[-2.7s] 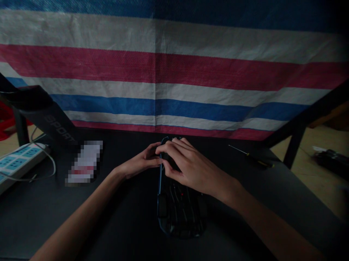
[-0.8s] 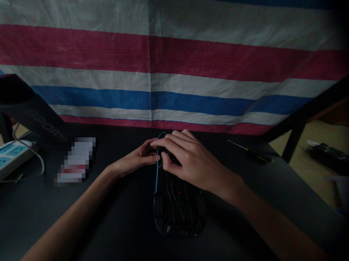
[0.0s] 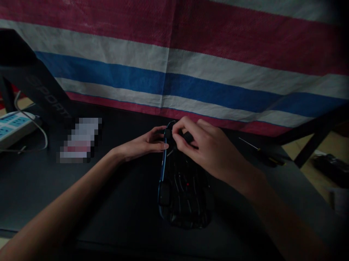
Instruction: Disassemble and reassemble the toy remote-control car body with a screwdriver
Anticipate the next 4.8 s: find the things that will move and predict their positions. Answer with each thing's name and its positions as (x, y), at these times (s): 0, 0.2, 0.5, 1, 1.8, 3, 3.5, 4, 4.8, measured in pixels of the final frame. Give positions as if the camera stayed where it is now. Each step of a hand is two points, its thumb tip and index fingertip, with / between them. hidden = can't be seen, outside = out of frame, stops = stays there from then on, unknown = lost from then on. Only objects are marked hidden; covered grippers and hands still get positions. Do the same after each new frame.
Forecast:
black-handled screwdriver: (186, 137) (184, 138) (180, 141) (181, 138) hidden hidden hidden (171, 133) (236, 158)
blue toy car body shell: (182, 178) (182, 178) (182, 179) (182, 177) (168, 154) hidden hidden hidden (181, 173)
right hand: (177, 139)/(172, 136) (177, 141)/(170, 136) (173, 142)/(167, 141) (167, 136)/(170, 142) (174, 130)/(167, 135) unknown

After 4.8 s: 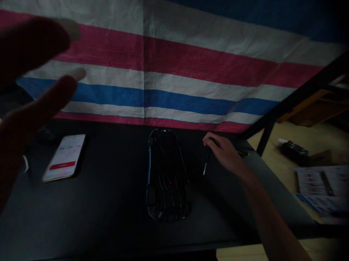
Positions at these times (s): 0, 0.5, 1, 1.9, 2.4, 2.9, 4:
black-handled screwdriver: (208, 157) (202, 164) (200, 165) hidden hidden hidden hidden
black toy car chassis with circuit board: (166, 174) (166, 174) (166, 174) (169, 175) (170, 177) (168, 182) (188, 177)
right hand: (205, 140)/(206, 147) (194, 151)/(195, 156) (194, 143)/(192, 142) (148, 142)/(158, 128) (151, 140)/(161, 126) (148, 161)/(153, 136) (199, 152)/(194, 144)

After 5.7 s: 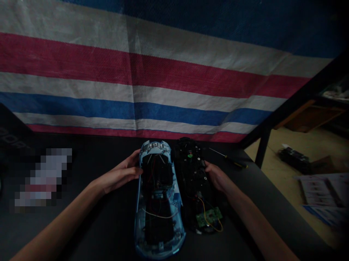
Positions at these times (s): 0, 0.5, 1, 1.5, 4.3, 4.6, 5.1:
black toy car chassis with circuit board: (197, 185) (197, 184) (198, 185) (199, 185) (213, 175) (214, 179) (210, 178)
left hand: (141, 171)/(147, 150) (141, 172)/(147, 150) (141, 173)/(147, 151) (141, 172)/(147, 151) (144, 172)/(149, 155) (145, 170)/(151, 154) (147, 171)/(152, 155)
right hand: (203, 171)/(194, 164) (203, 171)/(194, 164) (203, 171)/(195, 165) (203, 170)/(193, 162) (216, 157)/(195, 157) (216, 158)/(196, 160) (217, 159)/(193, 162)

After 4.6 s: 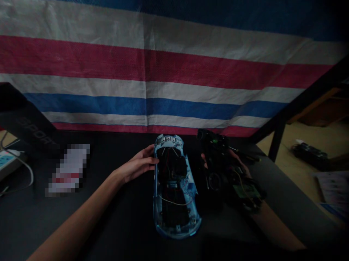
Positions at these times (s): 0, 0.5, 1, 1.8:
black toy car chassis with circuit board: (227, 171) (224, 169) (221, 167) (213, 158)
blue toy car body shell: (174, 186) (175, 186) (175, 186) (172, 170)
left hand: (160, 162)/(163, 147) (161, 163)/(165, 149) (160, 162)/(164, 148) (160, 151)/(159, 141)
right hand: (229, 150)/(208, 153) (230, 151)/(204, 155) (231, 149)/(204, 154) (223, 140)/(199, 148)

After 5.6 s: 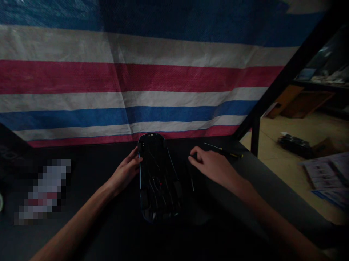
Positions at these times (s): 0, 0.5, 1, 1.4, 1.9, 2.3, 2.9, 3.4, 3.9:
black-handled screwdriver: (191, 175) (191, 164) (186, 181) (189, 172) (180, 157) (182, 157) (183, 149) (182, 153) (182, 153)
right hand: (193, 161)/(193, 160) (187, 161)/(182, 158) (186, 185)/(182, 188) (182, 176)/(179, 177) (167, 161)/(169, 164) (170, 161)/(171, 161) (184, 143)/(180, 151) (181, 147)/(179, 154) (181, 149)/(180, 155)

